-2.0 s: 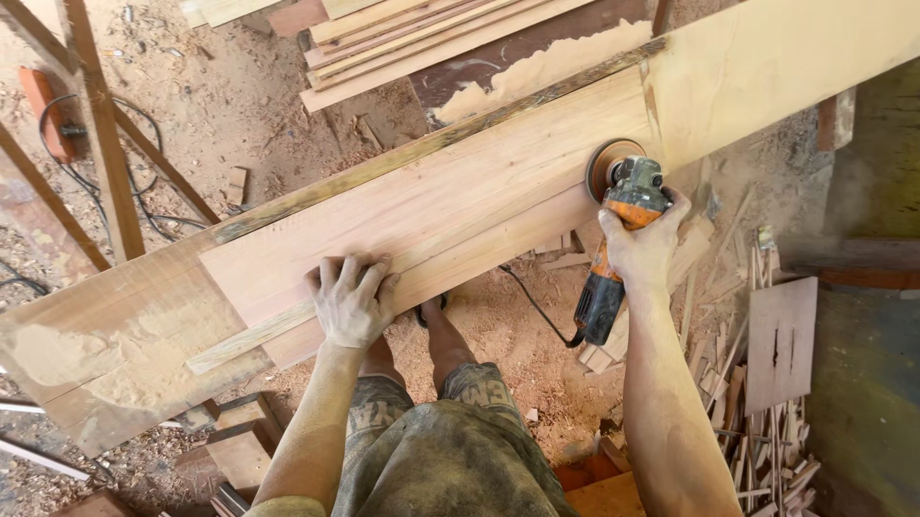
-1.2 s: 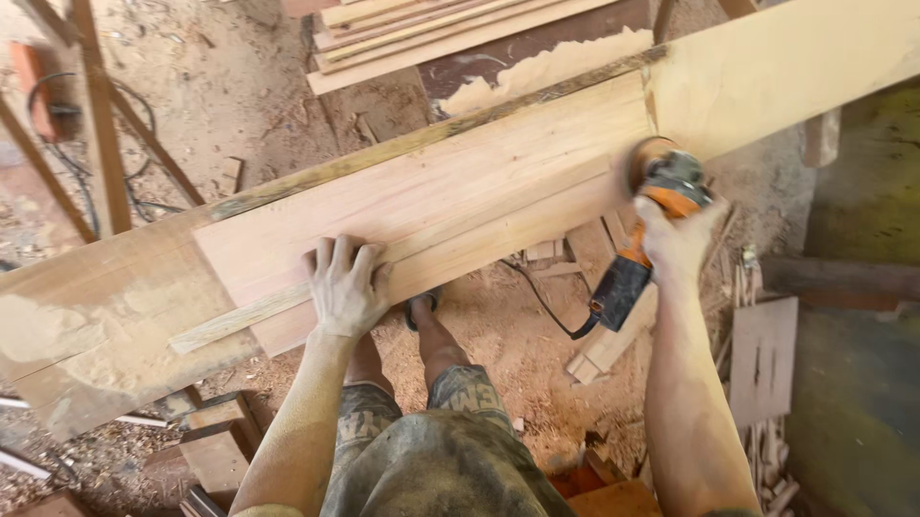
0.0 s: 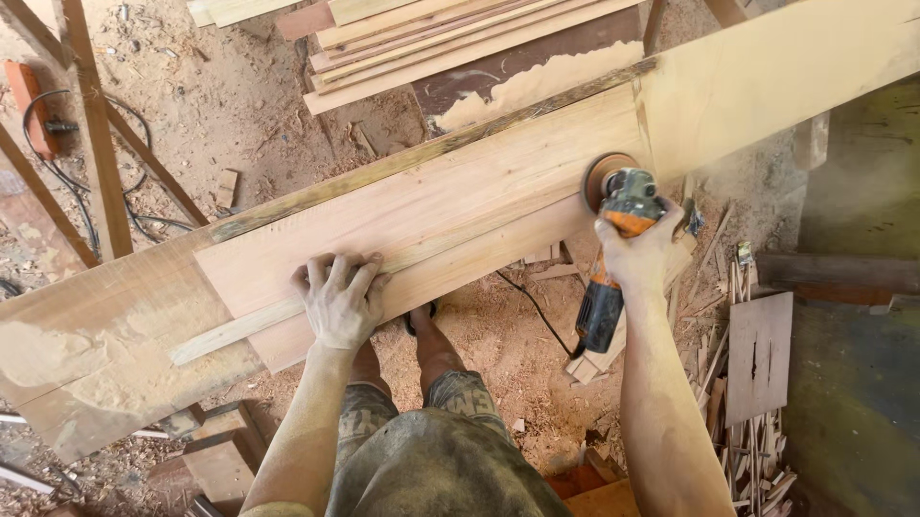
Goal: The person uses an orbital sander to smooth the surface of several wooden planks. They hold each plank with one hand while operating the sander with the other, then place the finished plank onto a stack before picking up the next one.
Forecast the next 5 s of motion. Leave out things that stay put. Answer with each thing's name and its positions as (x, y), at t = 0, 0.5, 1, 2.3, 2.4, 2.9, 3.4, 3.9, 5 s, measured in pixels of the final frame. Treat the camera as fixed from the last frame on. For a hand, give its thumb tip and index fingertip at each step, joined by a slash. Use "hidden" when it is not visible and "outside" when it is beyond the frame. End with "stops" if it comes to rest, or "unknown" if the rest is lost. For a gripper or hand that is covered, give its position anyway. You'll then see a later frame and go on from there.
orange and black disc sander: (620, 241) (518, 290) (670, 233) (652, 276) (674, 255) (664, 256) (634, 299) (664, 289) (532, 321)
pale cream wooden strip: (388, 269) (400, 280) (399, 270) (17, 503) stops
reddish-pink wooden strip: hidden hidden hidden outside outside outside outside (534, 23) (471, 262)
left hand: (398, 256)/(388, 239) (406, 278)/(396, 263) (418, 273)/(405, 251) (368, 84)/(364, 79) outside outside outside (412, 54)/(404, 62) (411, 292)/(401, 285)
right hand: (592, 206)/(664, 173) (492, 301)/(539, 240) (651, 175)/(767, 172) (636, 270)/(761, 238) (659, 242)/(722, 230) (652, 246)/(700, 234) (621, 293)/(676, 285) (653, 279)/(710, 269) (509, 328)/(562, 269)

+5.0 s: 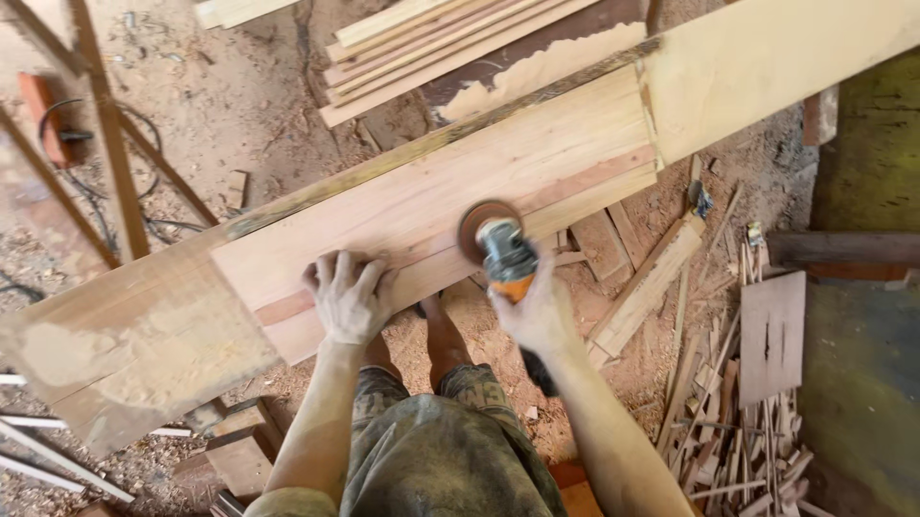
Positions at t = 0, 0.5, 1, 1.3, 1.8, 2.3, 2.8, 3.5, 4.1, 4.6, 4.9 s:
orange and black disc sander: (513, 281) (653, 214) (508, 276) (471, 291) (645, 225) (624, 282) (476, 298) (660, 228) (543, 276) (680, 300) (595, 366)
reddish-pink wooden strip: (457, 233) (438, 246) (456, 235) (459, 233) (444, 243) (461, 233) (458, 234) (446, 246) (450, 245) (443, 243) (471, 196)
left hand: (401, 255)/(391, 250) (400, 258)/(389, 251) (396, 264)/(388, 253) (393, 267)/(388, 250) (393, 263)/(386, 251) (416, 289)/(399, 269) (394, 269)/(387, 253) (391, 271)/(382, 262) (387, 271)/(382, 261) (474, 247)/(468, 212) (493, 208)/(481, 213)
right hand: (493, 289)/(539, 233) (631, 190)/(701, 158) (486, 283)/(533, 237) (461, 308)/(498, 251) (620, 202)/(688, 169) (605, 273)/(673, 242) (463, 309)/(502, 254) (638, 202)/(712, 186) (519, 282)/(573, 237) (675, 287)/(746, 288) (593, 350)/(629, 342)

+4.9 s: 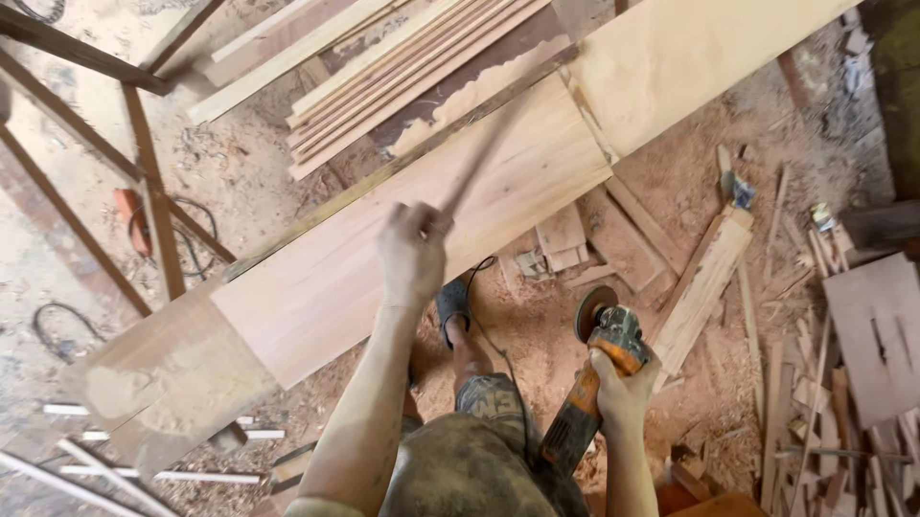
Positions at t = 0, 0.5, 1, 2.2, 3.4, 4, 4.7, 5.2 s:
orange and black disc sander: (604, 366) (602, 358) (462, 305) (469, 291) (473, 303) (576, 224) (478, 288) (643, 242)
reddish-pink wooden strip: (446, 213) (419, 256) (428, 261) (420, 286) (427, 271) (418, 295) (418, 291) (401, 295)
left hand: (442, 213)/(435, 220) (393, 265)/(401, 266) (383, 270)/(379, 254) (384, 275)/(376, 258) (380, 283)/(368, 268) (375, 283)/(367, 272) (376, 285)/(366, 272) (355, 303)/(343, 292)
right hand: (596, 348)/(640, 337) (588, 345)/(639, 327) (448, 318)/(480, 262) (457, 301)/(490, 245) (457, 318)/(490, 263) (548, 215)/(604, 170) (462, 294)/(494, 240) (618, 214)/(725, 187)

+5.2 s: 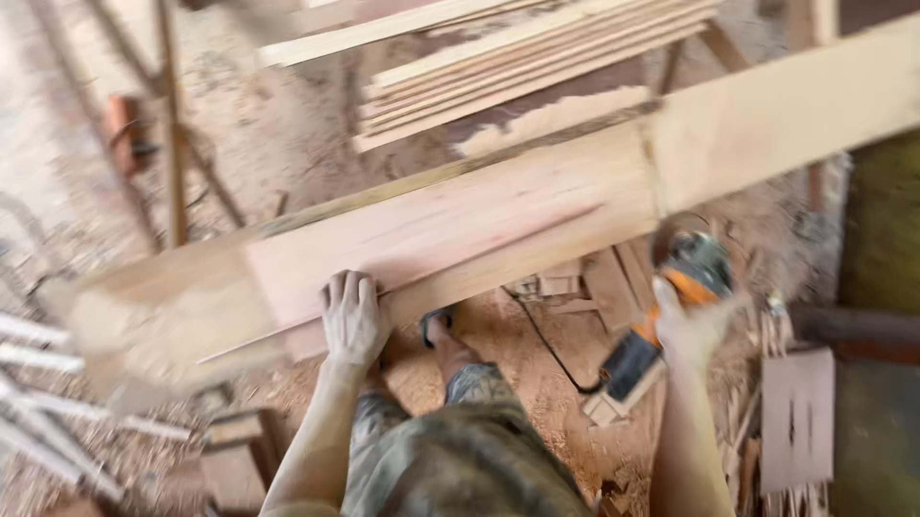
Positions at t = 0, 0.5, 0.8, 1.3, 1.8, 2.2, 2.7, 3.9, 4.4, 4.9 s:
orange and black disc sander: (676, 299) (590, 345) (575, 342) (639, 264) (640, 277) (636, 274) (632, 294) (438, 342) (573, 292) (653, 258)
reddish-pink wooden strip: (402, 284) outside (53, 412) stops
long light pink wooden strip: hidden outside outside outside outside outside outside (445, 272) (447, 261) (456, 257)
left hand: (390, 290)/(381, 276) outside (159, 305)/(140, 299) (430, 10)/outside outside outside outside (365, 288)/(351, 275) stops
right hand: (660, 267)/(763, 269) (575, 320)/(639, 312) (557, 323)/(625, 311) (624, 254)/(682, 247) (625, 268)/(674, 268) (624, 265)/(677, 264) (622, 279)/(675, 282) (423, 350)/(459, 297) (551, 286)/(604, 250) (631, 231)/(701, 212)

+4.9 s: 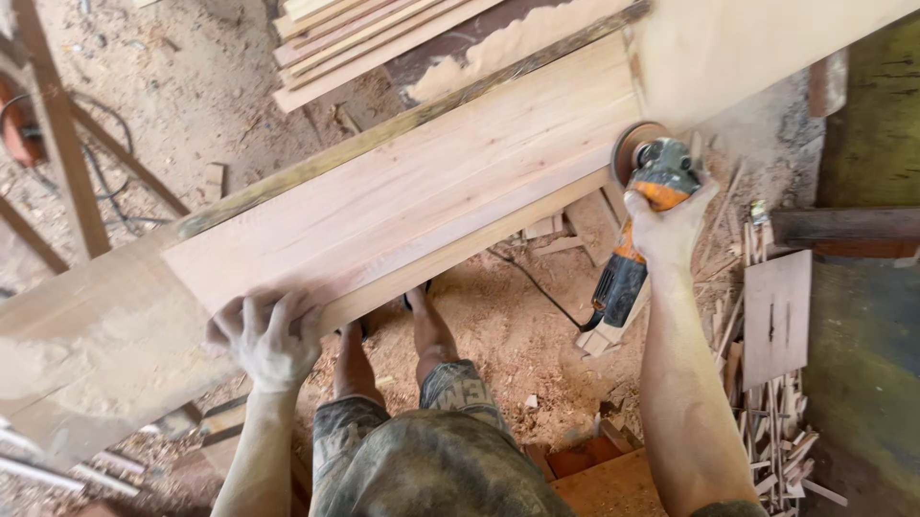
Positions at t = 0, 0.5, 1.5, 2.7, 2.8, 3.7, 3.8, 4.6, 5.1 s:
orange and black disc sander: (650, 208) (429, 287) (638, 185) (487, 273) (519, 263) (549, 233) (497, 263) (695, 176) (589, 343)
long light pink wooden strip: (424, 241) (429, 224) (418, 238) (424, 226) (427, 230) (433, 225) (428, 227) (424, 229) (416, 243)
left hand: (322, 285)/(307, 277) (317, 282)/(297, 274) (313, 280)/(298, 275) (335, 272)/(322, 263) (336, 271)/(322, 265) (337, 274)/(324, 268) (337, 275)/(322, 267) (348, 268)/(324, 258) (447, 195)/(431, 197)
right hand: (623, 179)/(703, 148) (410, 290)/(453, 236) (609, 161)/(682, 118) (467, 286)/(509, 224) (494, 265)/(541, 209) (524, 229)/(582, 179) (472, 270)/(516, 218) (668, 140)/(790, 118) (577, 329)/(627, 304)

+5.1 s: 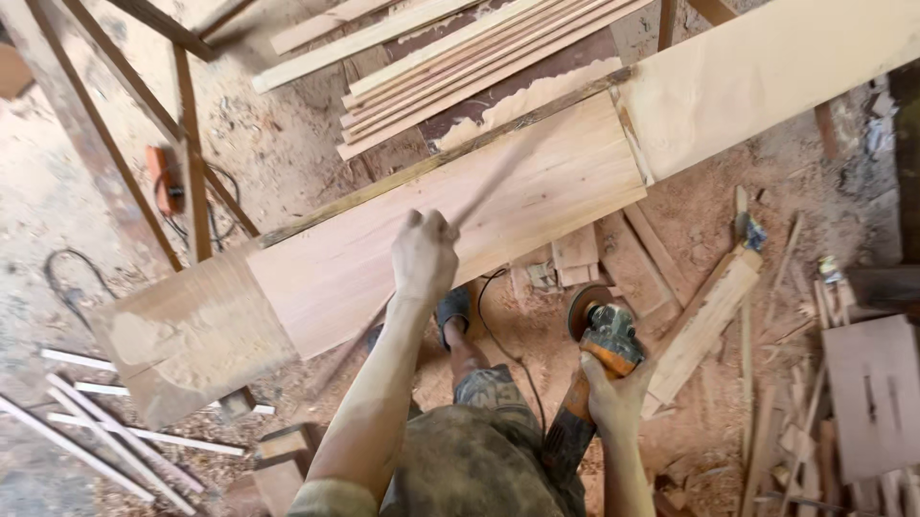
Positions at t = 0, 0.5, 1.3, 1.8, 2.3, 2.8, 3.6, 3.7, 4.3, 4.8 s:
orange and black disc sander: (601, 366) (604, 366) (502, 305) (629, 248) (521, 292) (659, 264) (477, 306) (513, 291) (608, 230) (527, 272)
long light pink wooden strip: (431, 256) (411, 270) (419, 280) (421, 283) (416, 284) (408, 283) stops
left hand: (457, 216)/(444, 218) (425, 246)/(429, 243) (432, 272)/(422, 258) (431, 274)/(423, 261) (429, 273)/(422, 261) (423, 268)/(415, 259) (407, 273)/(401, 260) stops
right hand: (588, 351)/(640, 330) (591, 353)/(643, 335) (488, 311)/(522, 254) (600, 221)/(666, 180) (506, 297)/(545, 246) (640, 232)/(710, 213) (464, 316)/(488, 255) (502, 309)/(537, 259) (583, 201)/(645, 172) (505, 281)/(552, 230)

